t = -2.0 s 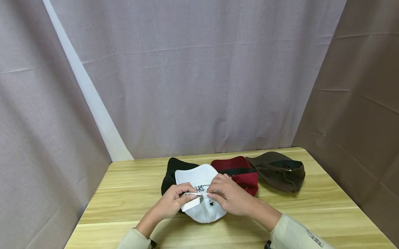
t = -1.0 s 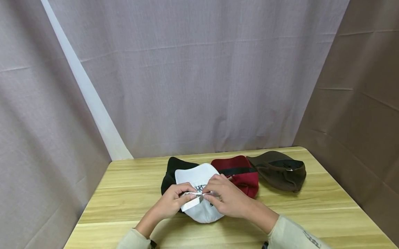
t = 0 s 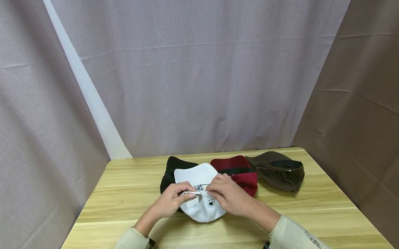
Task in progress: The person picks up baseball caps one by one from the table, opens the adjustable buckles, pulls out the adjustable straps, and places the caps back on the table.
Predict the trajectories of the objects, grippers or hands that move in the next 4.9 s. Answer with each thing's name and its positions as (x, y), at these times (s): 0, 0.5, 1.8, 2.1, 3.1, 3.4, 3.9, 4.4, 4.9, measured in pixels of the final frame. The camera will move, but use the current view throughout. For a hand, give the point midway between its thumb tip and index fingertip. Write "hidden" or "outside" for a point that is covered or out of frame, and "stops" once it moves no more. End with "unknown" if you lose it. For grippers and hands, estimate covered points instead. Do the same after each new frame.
right hand: (214, 192) (212, 194) (213, 195) (213, 194) (208, 198) (209, 198) (213, 197) (211, 196) (208, 199)

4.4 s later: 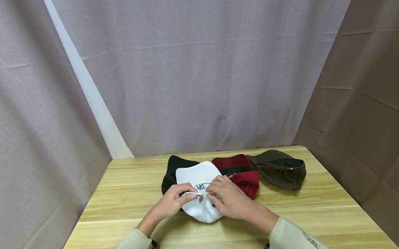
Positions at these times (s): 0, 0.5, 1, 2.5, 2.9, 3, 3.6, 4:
left hand: (204, 196) (204, 196) (204, 196) (203, 192) (199, 194) (199, 195) (192, 189) (191, 182)
right hand: (212, 194) (210, 198) (211, 196) (227, 187) (231, 187) (233, 186) (238, 187) (242, 183)

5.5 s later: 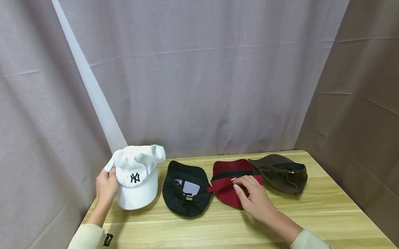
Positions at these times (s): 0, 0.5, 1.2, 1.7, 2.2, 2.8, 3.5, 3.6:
white baseball cap: (136, 176) (140, 185) (142, 187) stops
black baseball cap: (187, 189) (187, 189) (187, 189) (187, 189) (187, 189) (187, 188) (187, 200) (188, 201)
left hand: (122, 167) (127, 176) (144, 189) (148, 191) stops
right hand: (240, 185) (238, 187) (236, 189) (224, 193) (194, 194) (193, 198) (197, 211) (200, 215)

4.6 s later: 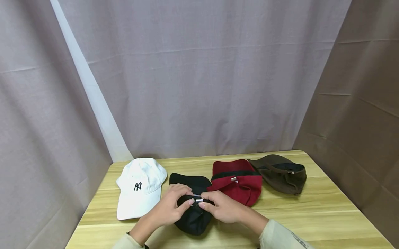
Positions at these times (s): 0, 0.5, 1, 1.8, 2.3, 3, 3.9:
left hand: (201, 199) (204, 201) (203, 196) (205, 193) (205, 195) (198, 190) (197, 193)
right hand: (207, 207) (207, 203) (205, 191) (205, 190) (202, 193) (206, 188) (203, 192)

